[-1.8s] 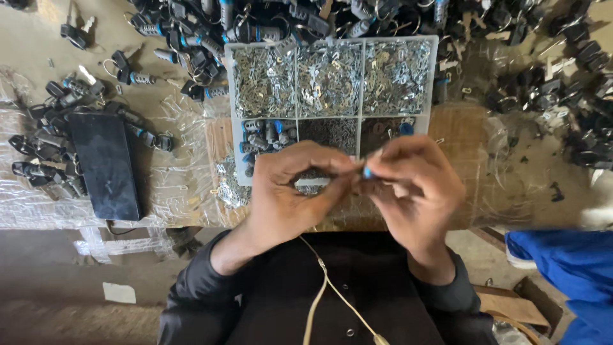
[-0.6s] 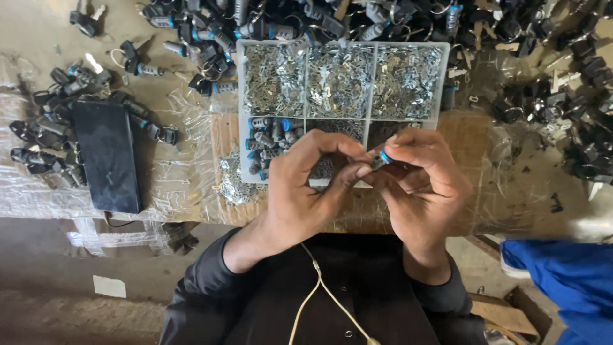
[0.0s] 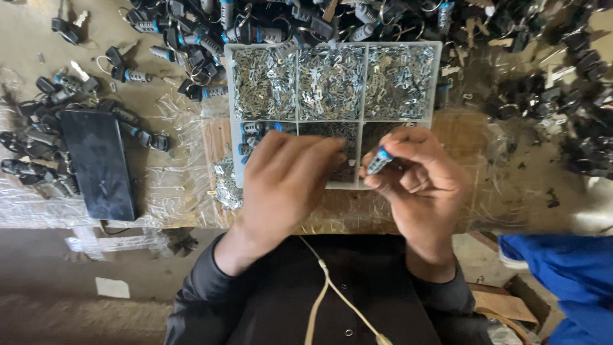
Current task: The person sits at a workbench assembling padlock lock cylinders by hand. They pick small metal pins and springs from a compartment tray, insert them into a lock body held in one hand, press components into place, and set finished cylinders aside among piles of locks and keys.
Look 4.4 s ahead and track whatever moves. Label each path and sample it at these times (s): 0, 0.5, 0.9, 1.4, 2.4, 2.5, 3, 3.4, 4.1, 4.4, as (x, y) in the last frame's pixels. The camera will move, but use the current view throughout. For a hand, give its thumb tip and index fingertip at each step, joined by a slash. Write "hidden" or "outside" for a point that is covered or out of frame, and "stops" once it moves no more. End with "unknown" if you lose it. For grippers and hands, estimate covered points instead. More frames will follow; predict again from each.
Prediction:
grey lock cylinder with blue cap: (378, 161) (379, 158) (442, 242) (416, 256) (454, 229) (456, 238) (409, 265) (364, 251) (329, 253) (332, 251)
left hand: (336, 163)/(333, 146) (324, 162)/(330, 143) (465, 179)/(453, 180) (486, 153)/(489, 140) (327, 234)/(348, 224) (328, 237)/(346, 222) (361, 237)/(367, 213) (348, 260)/(353, 252) (279, 232)/(263, 206) (295, 234)/(270, 200)
right hand: (365, 180)/(386, 152) (365, 174)/(387, 141) (424, 250)/(453, 233) (405, 266)/(425, 255) (442, 242)/(476, 225) (440, 251)/(473, 233) (394, 276)/(416, 258) (363, 262)/(371, 241) (332, 265)/(332, 239) (332, 263)/(335, 240)

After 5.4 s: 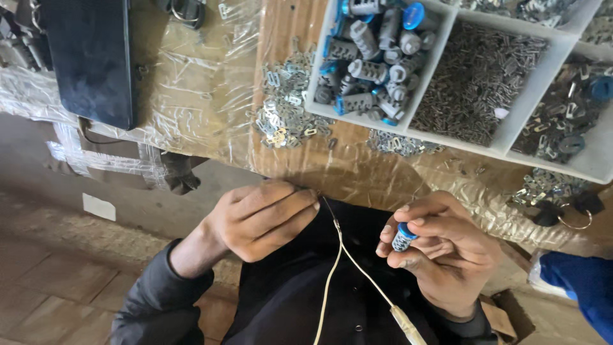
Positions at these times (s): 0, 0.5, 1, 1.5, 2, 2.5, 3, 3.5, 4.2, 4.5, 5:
grey lock cylinder with blue cap: (402, 238) (446, 243) (483, 259) (468, 280) (422, 255) (422, 243) (384, 215) (428, 225) (425, 228) (400, 223) (389, 250)
left hand: (299, 205)/(311, 199) (297, 206)/(298, 198) (302, 186)/(306, 175) (320, 152)/(333, 126) (313, 154)/(323, 137) (313, 146)/(321, 131) (328, 159)/(336, 150) (376, 223)/(407, 214) (409, 240)/(423, 237) (371, 243)/(394, 241) (309, 207)/(319, 187)
right hand: (392, 252)/(411, 227) (435, 254)/(462, 224) (464, 267)/(506, 243) (449, 292)/(494, 275) (407, 267)/(431, 250) (404, 256)/(432, 237) (375, 235)/(391, 203) (415, 239)/(440, 211) (407, 241)/(425, 214) (396, 247)/(404, 222) (388, 265)/(399, 238)

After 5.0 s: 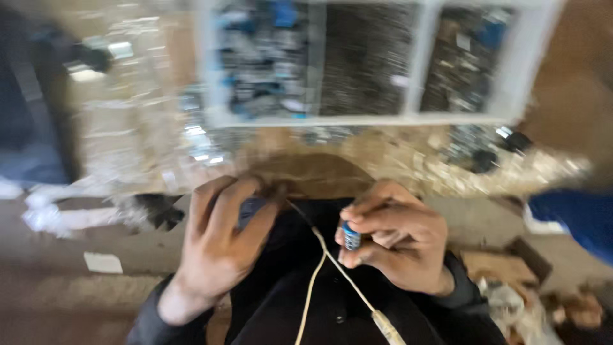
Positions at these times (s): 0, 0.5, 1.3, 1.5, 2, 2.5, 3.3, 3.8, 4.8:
grey lock cylinder with blue cap: (351, 236) (409, 231) (445, 232) (433, 227) (392, 228) (347, 229) (369, 215) (327, 225) (354, 220)
left hand: (273, 213)/(274, 192) (351, 219)/(366, 220) (395, 199)/(407, 174) (388, 203)/(399, 191) (339, 262)/(344, 237) (273, 197)/(264, 170) (354, 229)/(355, 225) (303, 229)/(307, 203) (342, 237)/(346, 231)
right hand: (355, 250)/(357, 222) (401, 247)/(415, 215) (439, 249)/(452, 221) (428, 242)/(442, 211) (350, 260)/(345, 230) (348, 245)/(347, 210) (373, 233)/(374, 199) (333, 246)/(332, 215) (358, 242)/(359, 208)

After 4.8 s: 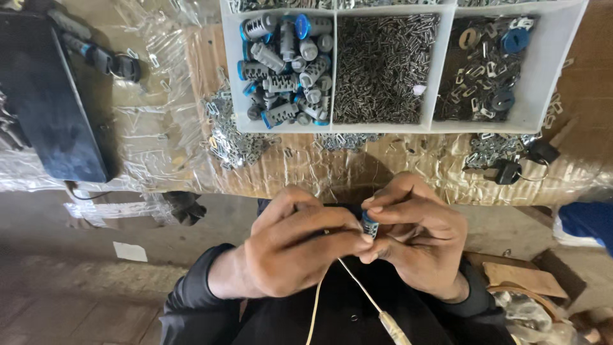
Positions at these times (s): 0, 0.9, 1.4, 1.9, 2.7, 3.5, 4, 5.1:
grey lock cylinder with blue cap: (369, 224) (464, 227) (477, 189) (472, 165) (418, 173) outside (367, 137) hidden
black-headed keys on a ring: (529, 162) (529, 162) (529, 162) (529, 162) (529, 162) (515, 134) (313, 162) hidden
left hand: (356, 241)/(360, 236) (457, 245)/(483, 251) (451, 210)/(480, 210) (458, 217)/(495, 219) (401, 211)/(433, 202) (468, 170)/(485, 149) (304, 172)/(303, 159) (299, 97)/(304, 68)
right hand: (372, 246)/(374, 212) (432, 236)/(452, 205) (450, 199)/(465, 159) (443, 170)/(467, 126) (404, 186)/(421, 147) outside (383, 143)/(379, 117) (485, 101)/(490, 74)

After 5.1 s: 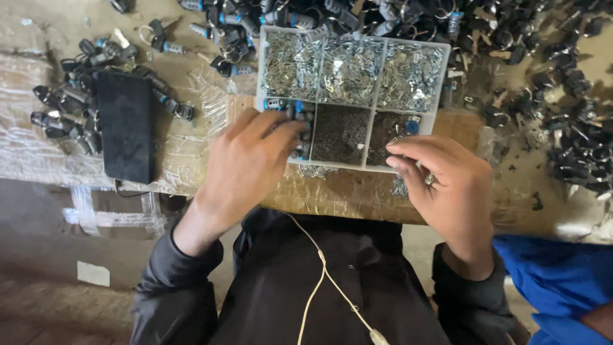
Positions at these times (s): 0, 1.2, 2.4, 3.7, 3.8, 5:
left hand: (293, 142)/(298, 127) (333, 121)/(339, 106) (370, 232)/(369, 185) (335, 203)/(355, 181) (332, 202)/(350, 179) (339, 202)/(351, 203)
right hand: (394, 157)/(394, 143) (418, 140)/(420, 126) (295, 273)/(310, 161) (273, 223)/(259, 190) (281, 232)/(269, 194) (357, 278)/(320, 170)

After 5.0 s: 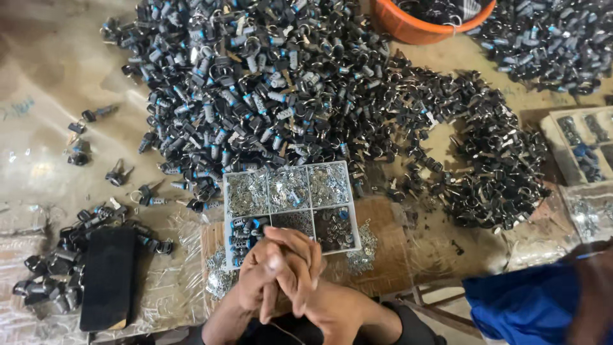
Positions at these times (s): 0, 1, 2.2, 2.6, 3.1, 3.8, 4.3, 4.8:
left hand: (303, 285)/(315, 285) (354, 304)/(365, 262) (319, 285)/(329, 257) (328, 293)/(329, 257) (319, 305)/(299, 309) outside/(317, 278) outside/(321, 307) (248, 292)/(237, 313)
right hand: outside/(282, 261) (286, 261)/(290, 223) (370, 294)/(323, 260) (324, 303)/(337, 296) (304, 296)/(283, 276) (301, 282)/(284, 267) (297, 297)/(281, 282) (374, 257)/(392, 258)

